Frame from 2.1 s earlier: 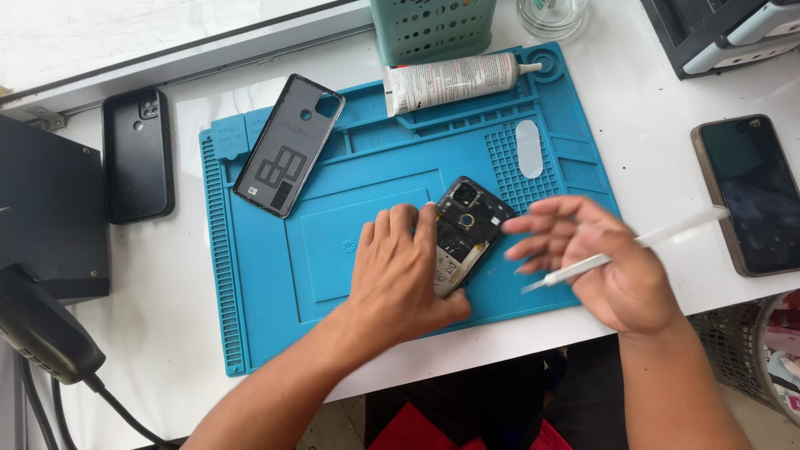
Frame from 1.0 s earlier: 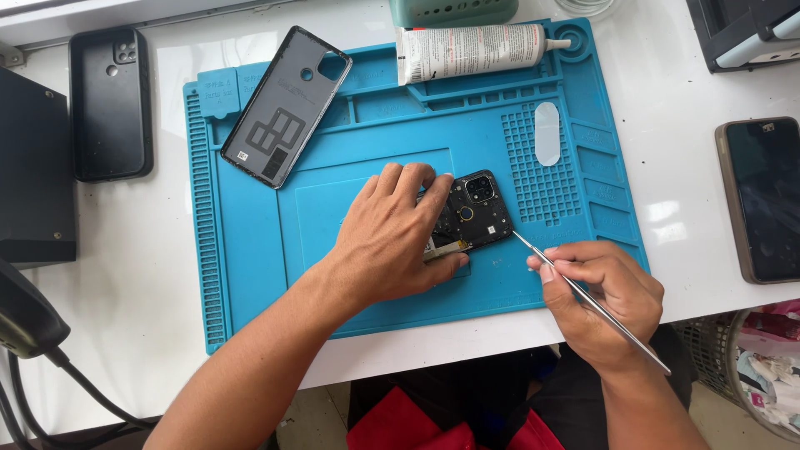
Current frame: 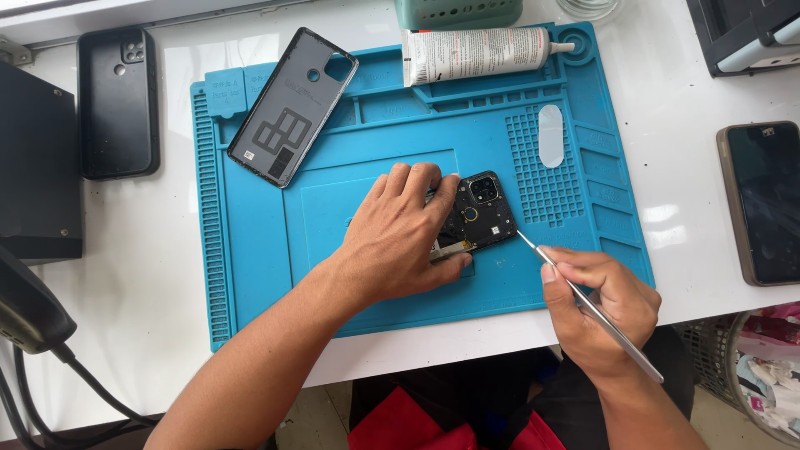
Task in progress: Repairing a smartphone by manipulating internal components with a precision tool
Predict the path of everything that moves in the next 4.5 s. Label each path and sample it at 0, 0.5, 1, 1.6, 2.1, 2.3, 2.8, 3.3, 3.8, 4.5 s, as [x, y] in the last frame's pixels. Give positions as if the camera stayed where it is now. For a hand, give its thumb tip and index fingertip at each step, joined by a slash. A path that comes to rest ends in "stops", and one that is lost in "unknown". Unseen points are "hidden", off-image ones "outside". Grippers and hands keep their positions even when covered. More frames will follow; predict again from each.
slim metal precision knife: [589, 305] [573, 300] [581, 305] [582, 297] [575, 298] [579, 295] [576, 298] [574, 296] [584, 303] [601, 314]
left hand: [466, 261]/[453, 178] [468, 264]/[452, 177] [468, 264]/[452, 177] [470, 263]/[454, 177] [465, 263]/[453, 177] [461, 263]/[452, 179] [464, 264]/[451, 181] [463, 264]/[452, 180] [472, 265]/[467, 183] [486, 261]/[488, 255]
right hand: [547, 266]/[560, 275] [537, 261]/[548, 270] [541, 266]/[551, 273] [544, 259]/[554, 267] [538, 266]/[551, 269] [544, 266]/[556, 264] [540, 268]/[552, 265] [537, 270]/[552, 263] [546, 276]/[556, 268] [563, 296]/[564, 294]

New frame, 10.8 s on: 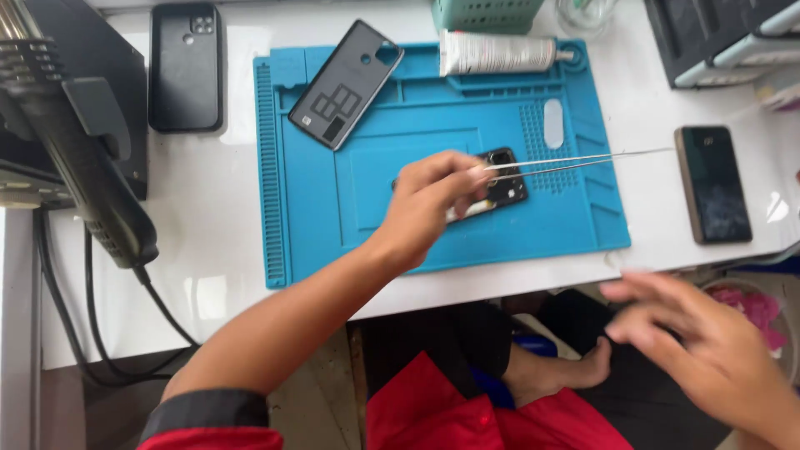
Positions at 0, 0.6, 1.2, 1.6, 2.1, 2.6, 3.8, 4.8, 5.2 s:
slim metal precision knife: [569, 161] [609, 202] [587, 238] [585, 237] [580, 237] [578, 236] stops
left hand: [483, 173]/[487, 184] [514, 175]/[501, 173] [496, 213]/[497, 161] stops
right hand: [641, 332]/[630, 273] [574, 194]/[580, 188] [555, 213]/[570, 225] [553, 212]/[565, 223] stops

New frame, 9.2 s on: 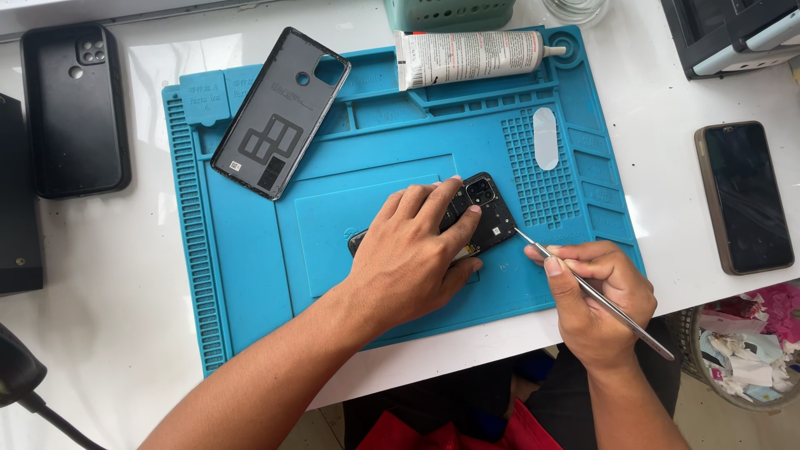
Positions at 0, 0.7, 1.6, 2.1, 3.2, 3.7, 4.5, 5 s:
slim metal precision knife: [592, 292] [593, 281] [625, 298] [613, 286] [593, 293] [590, 294] [595, 304] [589, 303]
left hand: [477, 266]/[475, 208] [478, 265]/[478, 209] [518, 225]/[503, 226] [526, 269]/[460, 246] [482, 212]/[467, 182] stops
right hand: [549, 262]/[561, 271] [550, 259]/[564, 260] [583, 266]/[592, 272] [550, 256]/[561, 251] [544, 256]/[555, 258] [538, 257]/[550, 261] [543, 262]/[554, 273] [539, 263]/[551, 275]

